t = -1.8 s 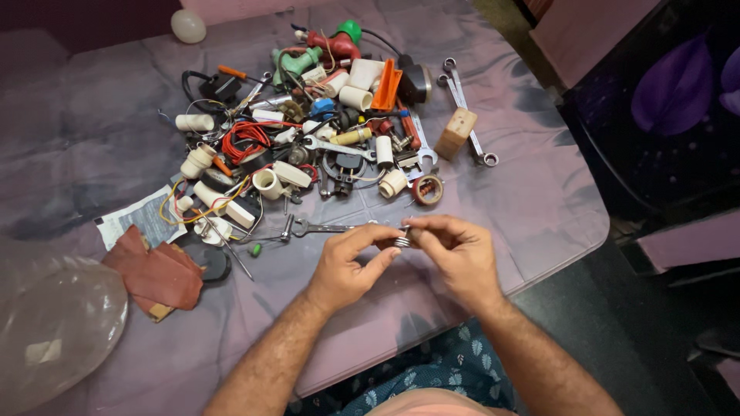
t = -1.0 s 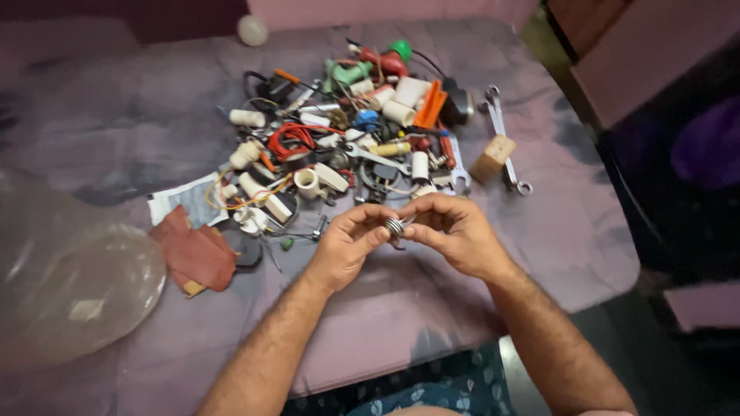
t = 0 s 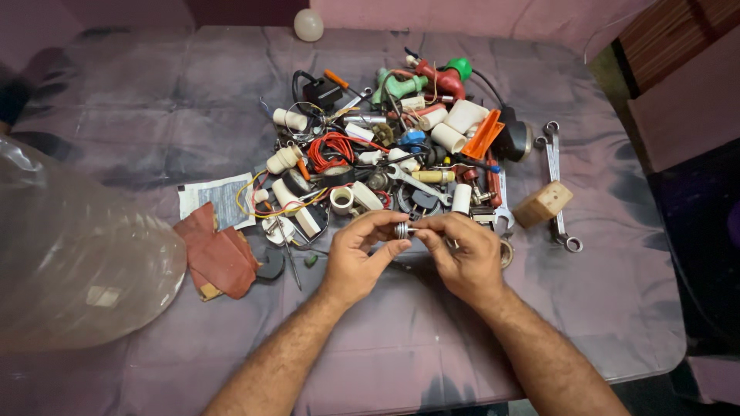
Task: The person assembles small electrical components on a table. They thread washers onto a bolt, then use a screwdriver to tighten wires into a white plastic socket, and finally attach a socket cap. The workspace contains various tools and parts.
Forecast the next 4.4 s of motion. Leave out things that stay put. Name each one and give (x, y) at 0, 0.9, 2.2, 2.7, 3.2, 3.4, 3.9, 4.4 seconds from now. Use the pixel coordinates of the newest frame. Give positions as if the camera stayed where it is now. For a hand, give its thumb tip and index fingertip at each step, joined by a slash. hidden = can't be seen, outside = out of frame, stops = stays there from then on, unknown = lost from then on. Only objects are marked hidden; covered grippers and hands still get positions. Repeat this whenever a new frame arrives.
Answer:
bolt with metal washers: (402, 230) (407, 229) (419, 227) (409, 228) (404, 230) (402, 232) (406, 238) (399, 223)
left hand: (407, 245)/(405, 219) (410, 244)/(403, 206) (425, 270)/(407, 282) (418, 258)/(406, 281) (416, 249)/(391, 222) (416, 243)/(410, 217) (414, 248)/(408, 228) (406, 247)/(386, 206)
right hand: (422, 231)/(421, 226) (425, 229)/(429, 228) (434, 224)/(437, 223) (428, 224)/(432, 223) (422, 230)/(426, 222) (422, 230)/(424, 225) (424, 231)/(425, 229) (415, 226)/(417, 218)

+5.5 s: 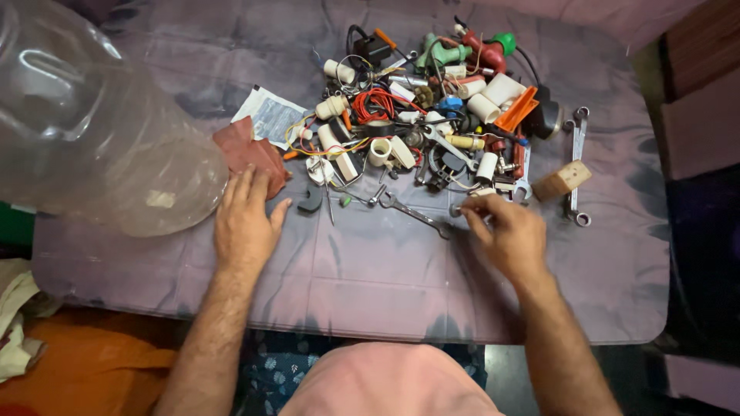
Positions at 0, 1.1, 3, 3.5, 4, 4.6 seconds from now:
bolt with metal washers: (457, 210) (450, 216) (440, 225) stops
reddish-brown sandpaper pieces: (251, 154) (260, 154) outside (146, 191) stops
left hand: (288, 203)/(265, 174) (266, 164)/(259, 151) outside outside (3, 70)/outside (267, 141)/(269, 138)
right hand: (466, 213)/(470, 203) (455, 226)/(463, 219) (446, 235)/(454, 226) (446, 240)/(454, 232) (448, 242)/(457, 234) (452, 237)/(459, 230)

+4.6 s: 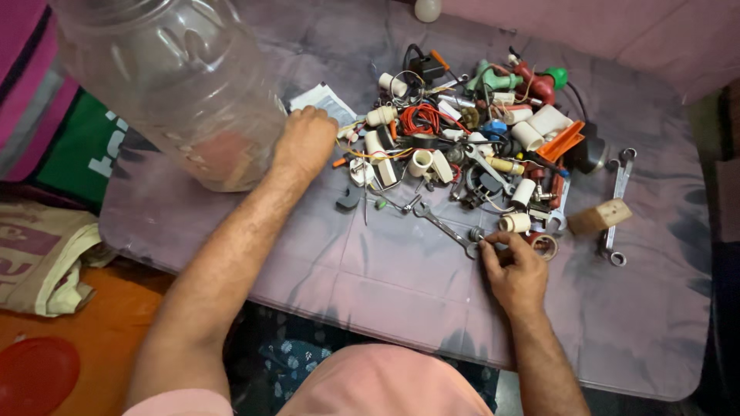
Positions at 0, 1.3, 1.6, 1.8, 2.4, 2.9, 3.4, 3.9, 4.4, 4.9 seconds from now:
bolt with metal washers: (476, 236) (474, 233) (475, 233) (476, 232) (477, 228) (478, 230) (479, 228) (487, 220) stops
white printed packet: (324, 104) hidden hidden hidden (260, 140) stops
white three-pin plug: (361, 172) (361, 172) (361, 172) (361, 172) (361, 172) (367, 179) (374, 185) (377, 195) (388, 189) (368, 179)
thin metal rod: (365, 207) (365, 207) (365, 207) (365, 207) (365, 207) (365, 207) (365, 207) (377, 222) (416, 201) (413, 196)
right hand: (484, 245)/(492, 239) (479, 245)/(488, 237) (481, 242)/(490, 236) (483, 239)/(491, 234) (486, 234)/(495, 228) (487, 235)/(497, 227) (488, 234)/(499, 225) (374, 271)/(370, 251) (435, 212)/(428, 206) (436, 214)/(432, 202)

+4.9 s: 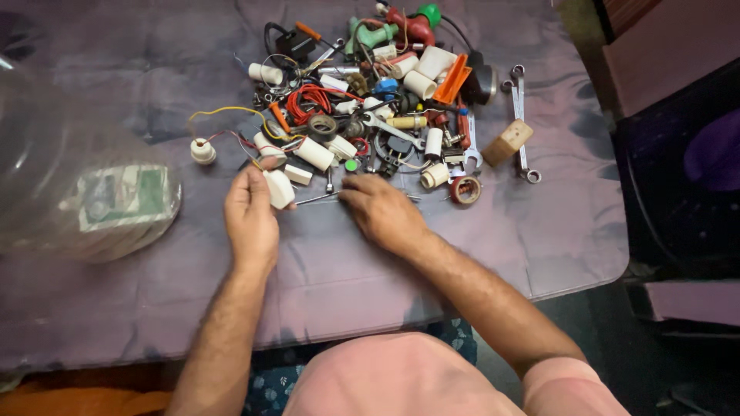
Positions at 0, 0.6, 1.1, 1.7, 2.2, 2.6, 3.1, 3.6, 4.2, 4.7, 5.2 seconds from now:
white three-pin plug: (279, 188) (319, 184) (333, 187) (341, 190) (343, 197) (344, 203) (348, 203) (339, 201) (337, 203) (329, 197) (330, 197)
white bulb holder with yellow wire: (202, 151) (202, 151) (202, 151) (202, 151) (214, 163) (216, 163) (222, 175) stops
thin black screwdriver: (446, 107) (446, 107) (449, 94) (389, 186) (369, 195) (370, 207) (353, 209) (344, 206) (341, 206) hidden hidden
thin metal rod: (317, 199) (289, 196) (289, 196) (289, 196) (289, 196) (289, 196) (289, 196) hidden hidden hidden hidden
left hand: (261, 173)/(278, 163) (296, 161)/(326, 148) (309, 163)/(335, 160) (312, 164)/(338, 167) (318, 168)/(342, 176) (321, 170)/(341, 183) (325, 177)/(343, 189) (313, 178)/(332, 190) (310, 179)/(330, 190) (305, 180)/(324, 186) (304, 180)/(323, 187)
right hand: (350, 207)/(342, 196) (430, 168)/(437, 138) (463, 105)/(466, 95) (403, 188)/(406, 177) (382, 201)/(384, 188) (372, 213)/(378, 202) (358, 214)/(366, 215) (349, 216)/(363, 209) (346, 212)/(354, 208) (356, 225)/(338, 202) (355, 219)/(343, 208)

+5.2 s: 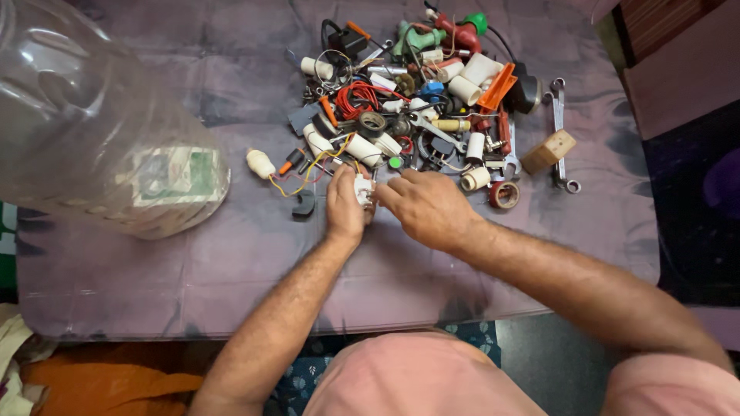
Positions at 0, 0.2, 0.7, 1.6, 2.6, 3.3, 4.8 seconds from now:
right hand: (398, 207)/(387, 196) (390, 207)/(387, 197) (381, 202)/(389, 188) (387, 201)/(394, 184) (386, 199)/(399, 199) (392, 211)/(389, 201) (387, 207)/(381, 200)

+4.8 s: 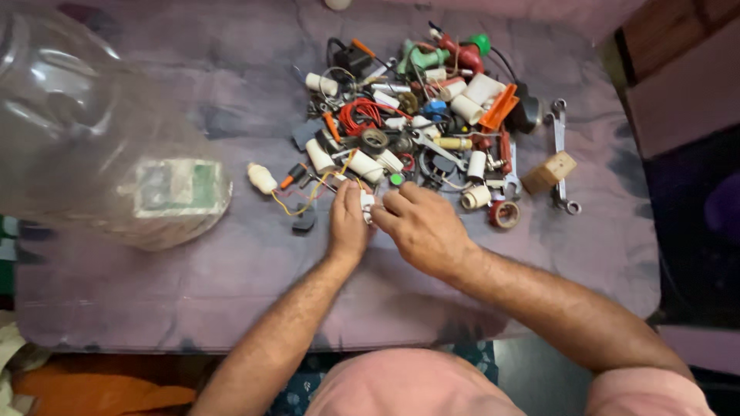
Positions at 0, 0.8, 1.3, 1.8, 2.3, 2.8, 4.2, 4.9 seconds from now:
white three-pin plug: (367, 206) (364, 203) (363, 204) (367, 204) (365, 202) (366, 201) (401, 205) (404, 204)
thin black screwdriver: hidden hidden hidden (384, 203) (378, 205) hidden (439, 205) (428, 207)
left hand: (353, 184)/(368, 194) (349, 182)/(365, 192) (350, 183)/(365, 193) (349, 181)/(367, 190) (349, 179)/(368, 190) (347, 178)/(372, 186) (383, 191)/(405, 186) (388, 194)/(405, 187)
right hand: (390, 228)/(384, 221) (384, 217)/(384, 211) (385, 217)/(381, 207) (377, 217)/(388, 197) (381, 213)/(384, 202) (411, 204)/(387, 186) (449, 216)/(450, 203) (438, 218)/(439, 204)

